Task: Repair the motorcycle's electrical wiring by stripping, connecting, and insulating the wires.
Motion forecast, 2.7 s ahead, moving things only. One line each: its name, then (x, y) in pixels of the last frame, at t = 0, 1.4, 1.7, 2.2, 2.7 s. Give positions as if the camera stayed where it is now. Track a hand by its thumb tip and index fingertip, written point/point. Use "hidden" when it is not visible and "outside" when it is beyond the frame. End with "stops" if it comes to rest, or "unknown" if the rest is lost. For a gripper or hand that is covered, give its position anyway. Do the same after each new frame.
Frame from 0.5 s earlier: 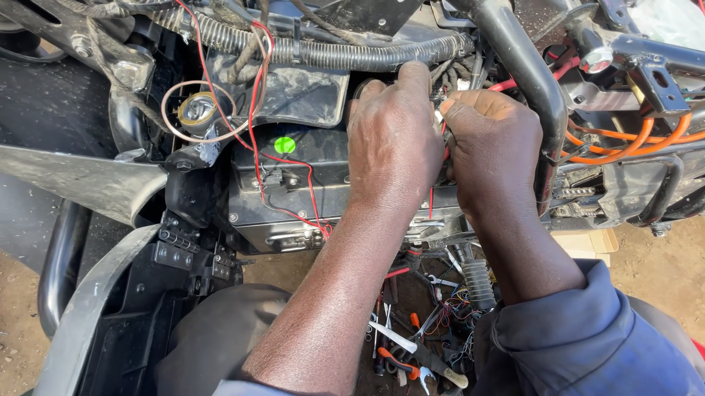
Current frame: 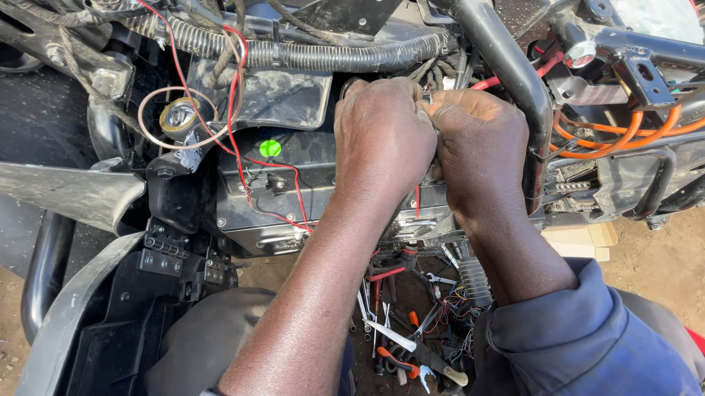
left hand: (415, 112)/(419, 126) (414, 107)/(409, 96) (432, 114)/(411, 95) (416, 102)/(413, 89) (406, 105)/(412, 87)
right hand: (432, 112)/(426, 100) (442, 118)/(428, 107) (446, 117)/(429, 105) (437, 116)/(422, 108) (441, 127)/(424, 120)

